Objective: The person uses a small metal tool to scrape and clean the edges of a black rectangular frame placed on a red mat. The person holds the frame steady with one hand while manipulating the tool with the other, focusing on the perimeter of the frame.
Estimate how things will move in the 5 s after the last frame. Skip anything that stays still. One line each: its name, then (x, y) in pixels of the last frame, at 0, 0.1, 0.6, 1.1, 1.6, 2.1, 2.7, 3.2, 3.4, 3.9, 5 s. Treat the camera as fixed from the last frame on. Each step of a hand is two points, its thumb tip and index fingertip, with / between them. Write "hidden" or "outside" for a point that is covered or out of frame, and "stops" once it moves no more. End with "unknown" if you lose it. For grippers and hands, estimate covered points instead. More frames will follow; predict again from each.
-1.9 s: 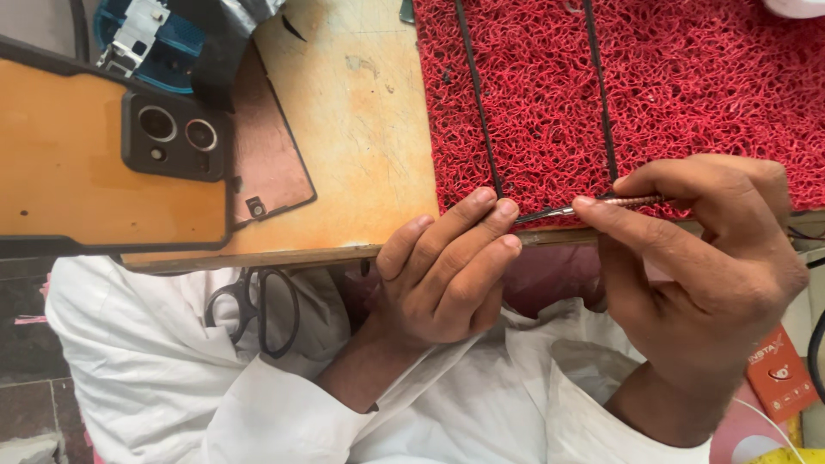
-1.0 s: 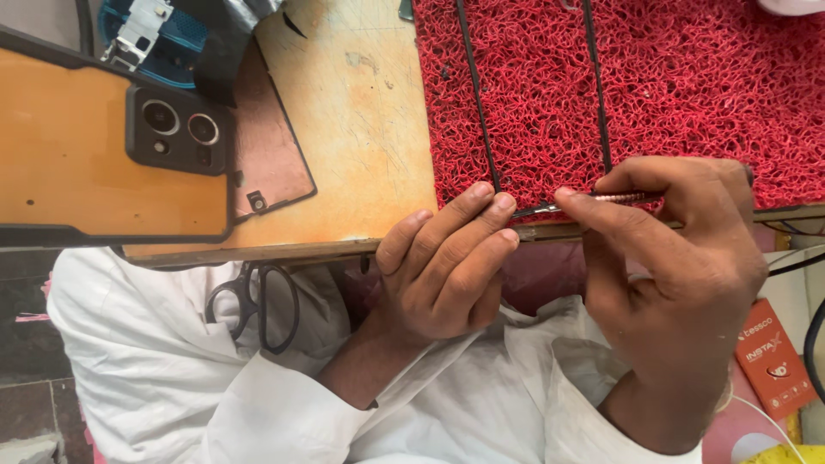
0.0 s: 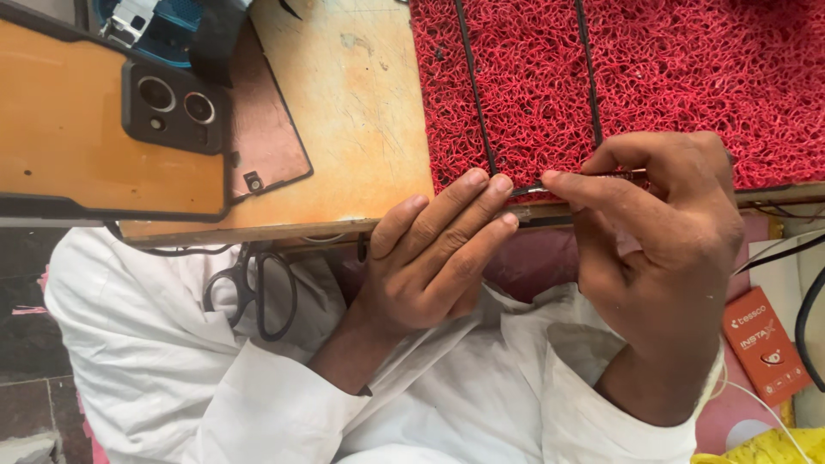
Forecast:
black rectangular phone frame: (531, 75) (531, 74) (542, 68) (537, 65) (552, 56) (541, 72) (535, 85) (535, 88) (534, 86) (534, 83) (531, 79)
small metal scraper tool: (616, 177) (617, 175) (625, 177) (606, 175) (602, 183) (527, 191) (525, 196) (522, 188) (520, 196) (517, 191) (513, 175)
left hand: (474, 236)/(505, 213) (469, 237)/(507, 210) (466, 237)/(504, 199) (473, 227)/(485, 162) (478, 225)/(483, 156) (494, 221)/(490, 116) (496, 213)/(492, 114) (500, 219)/(494, 121) (494, 217)/(491, 118) (498, 213)/(490, 115) (500, 212)/(478, 108)
right hand: (580, 204)/(558, 176) (576, 202)/(553, 181) (575, 200)/(549, 171) (560, 194)/(537, 167) (553, 197)/(530, 165) (552, 198)/(548, 176) (547, 201)/(540, 175) (543, 200)/(534, 173) (544, 210)/(534, 183) (544, 206)/(531, 180) (542, 189)/(530, 162)

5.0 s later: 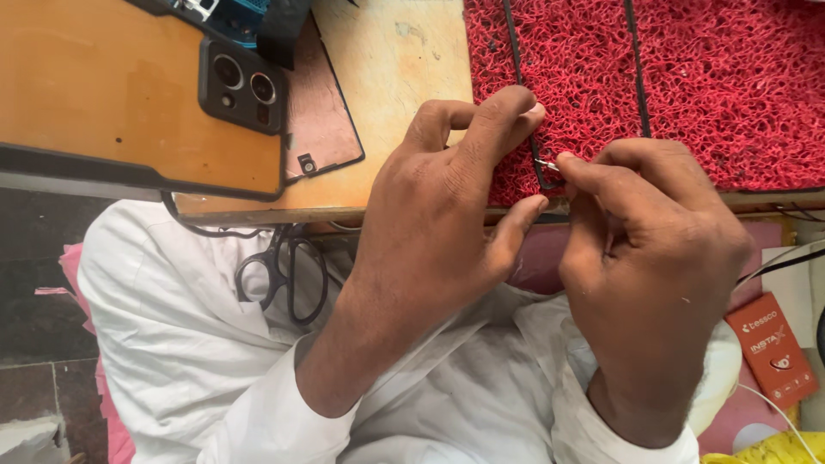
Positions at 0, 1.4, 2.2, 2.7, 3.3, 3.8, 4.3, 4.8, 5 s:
black rectangular phone frame: (579, 70) (571, 71) (589, 56) (583, 59) (545, 99) (547, 70) (550, 65) stops
small metal scraper tool: (552, 166) (545, 158) (586, 206) (595, 219) (597, 247) (673, 229) (646, 194) (598, 180) (599, 179)
left hand: (536, 203)/(525, 96) (535, 199)/(512, 68) (516, 154)/(509, 46) (504, 162)/(499, 62) (506, 187)/(527, 98) (518, 190)/(548, 148) (536, 193)/(555, 152) (536, 190)/(546, 151) (536, 190)/(545, 152)
right hand: (580, 181)/(571, 154) (569, 181)/(562, 145) (566, 194)/(569, 163) (582, 199)/(573, 171) (593, 228)/(577, 200) (627, 215)/(637, 183) (652, 200)/(653, 167) (622, 187)/(617, 159) (620, 186)/(617, 163)

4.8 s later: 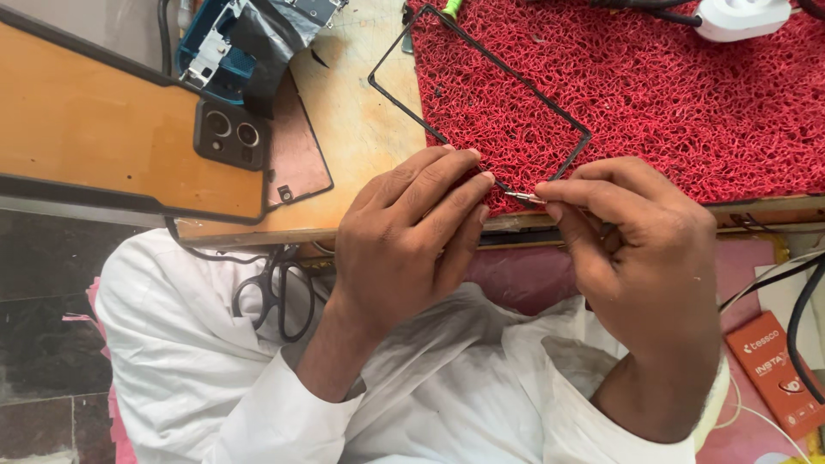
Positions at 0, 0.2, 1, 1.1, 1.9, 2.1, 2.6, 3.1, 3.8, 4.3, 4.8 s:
small metal scraper tool: (534, 198) (535, 198) (553, 201) (553, 202) (517, 194) (546, 202) (527, 201) (539, 205) (523, 205) (523, 237) (508, 213)
left hand: (480, 209)/(484, 177) (480, 209)/(484, 178) (481, 209)/(483, 175) (481, 209)/(483, 175) (480, 208)/(482, 175) (480, 209)/(479, 173) (477, 209)/(482, 163) (483, 205)/(486, 169) (484, 195)/(483, 161) (480, 184)/(479, 163) (478, 187)/(477, 162)
right hand: (554, 203)/(546, 180) (553, 203)/(546, 183) (552, 202)/(547, 185) (553, 203)/(548, 185) (534, 202)/(525, 184) (537, 197)/(532, 179) (540, 204)/(535, 182) (540, 208)/(535, 188) (544, 224)/(542, 191) (540, 257)/(539, 231) (525, 228)/(523, 207)

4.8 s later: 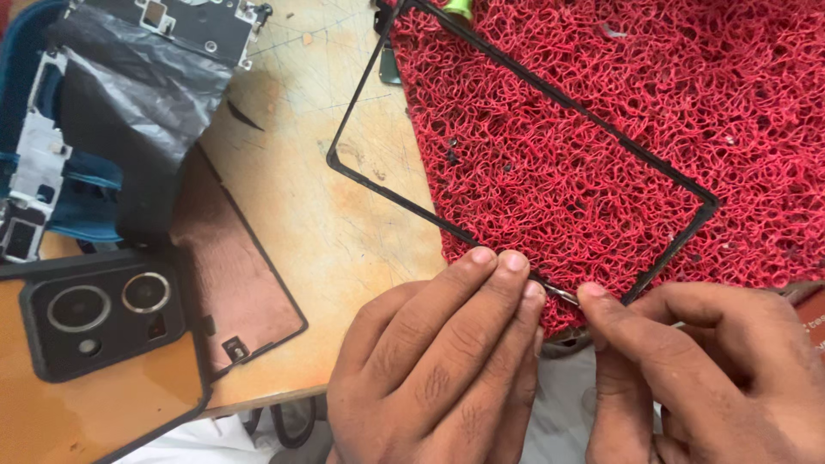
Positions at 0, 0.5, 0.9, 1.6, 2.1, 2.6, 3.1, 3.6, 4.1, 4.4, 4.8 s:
black rectangular phone frame: (520, 170) (533, 178) (525, 177) (533, 179) (531, 178) (536, 187) (536, 194) (534, 198) (524, 203) (528, 202) (522, 203)
small metal scraper tool: (569, 298) (584, 306) (565, 291) (549, 282) (540, 275) (537, 271) (521, 265) (522, 269) (515, 267) (513, 265) (499, 259)
left hand: (531, 315)/(531, 287) (525, 312)/(512, 268) (520, 312)/(508, 270) (519, 320)/(507, 272) (511, 314)/(501, 270) (515, 311)/(439, 249) (511, 319)/(430, 258) (488, 321)/(452, 249) (485, 328)/(458, 253) stops
right hand: (595, 320)/(593, 297) (613, 330)/(608, 298) (606, 325)/(596, 292) (594, 324)/(576, 287) (580, 311)/(567, 275) (576, 310)/(561, 264) (558, 303)/(547, 269) (566, 311)/(545, 267) (551, 301)/(537, 263) (552, 303)/(534, 263) (537, 297)/(515, 249)

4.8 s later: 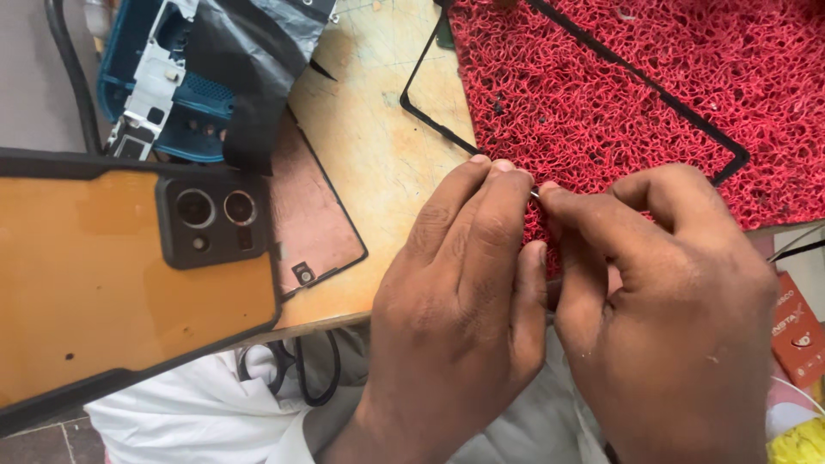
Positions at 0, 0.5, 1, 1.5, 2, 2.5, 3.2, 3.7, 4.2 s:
black rectangular phone frame: (574, 126) (560, 135) (559, 133) (550, 134) (536, 131) (550, 133) (575, 133) (592, 140) (623, 111)
small metal scraper tool: (535, 195) (550, 213) (547, 211) (539, 206) (524, 198) (513, 189) (731, 244) (727, 242) (778, 230)
left hand: (529, 243)/(519, 166) (522, 255)/(504, 161) (522, 249)/(507, 163) (517, 256)/(503, 161) (510, 258)/(493, 170) (517, 250)/(481, 161) (533, 226)/(512, 155) (511, 198)/(508, 142) (501, 195)/(482, 151)
right hand: (566, 229)/(551, 184) (583, 245)/(570, 203) (579, 239)/(569, 205) (570, 233)/(560, 195) (558, 232)/(541, 188) (537, 219)/(528, 179) (661, 225)/(737, 163) (665, 219)/(759, 148) (688, 208)/(775, 133)

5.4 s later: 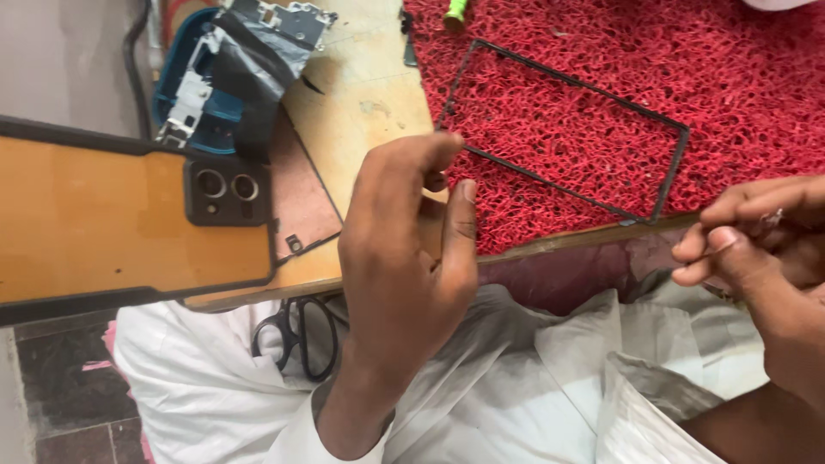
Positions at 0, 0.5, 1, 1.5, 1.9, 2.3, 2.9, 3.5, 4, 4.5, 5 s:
black rectangular phone frame: (562, 131) (565, 129) (562, 127) (566, 124) (570, 116) (591, 132) (589, 196) (600, 209) (611, 226) (613, 149) (619, 214)
small metal scraper tool: (768, 224) (740, 236) (652, 228) (670, 228) (651, 221) (653, 234) (627, 214) outside (718, 294) (722, 384) (755, 352)
left hand: (461, 186)/(451, 146) (547, 226)/(546, 172) (546, 229)/(538, 171) (548, 226)/(542, 166) (549, 225)/(542, 162) (557, 258)/(551, 186) (554, 292)/(544, 235) (568, 336)/(547, 245) (580, 348)/(561, 261) (567, 299)/(563, 206) (558, 326)/(553, 261)
right hand: (725, 226)/(739, 204) (689, 235)/(692, 193) (610, 213)/(622, 198) (614, 217)/(626, 185) (606, 207)/(618, 189) (618, 218)/(632, 197) (603, 205)/(611, 198) (813, 204)/outside (681, 272)/(697, 239) (684, 375)/(681, 351) (729, 376)/(731, 346)

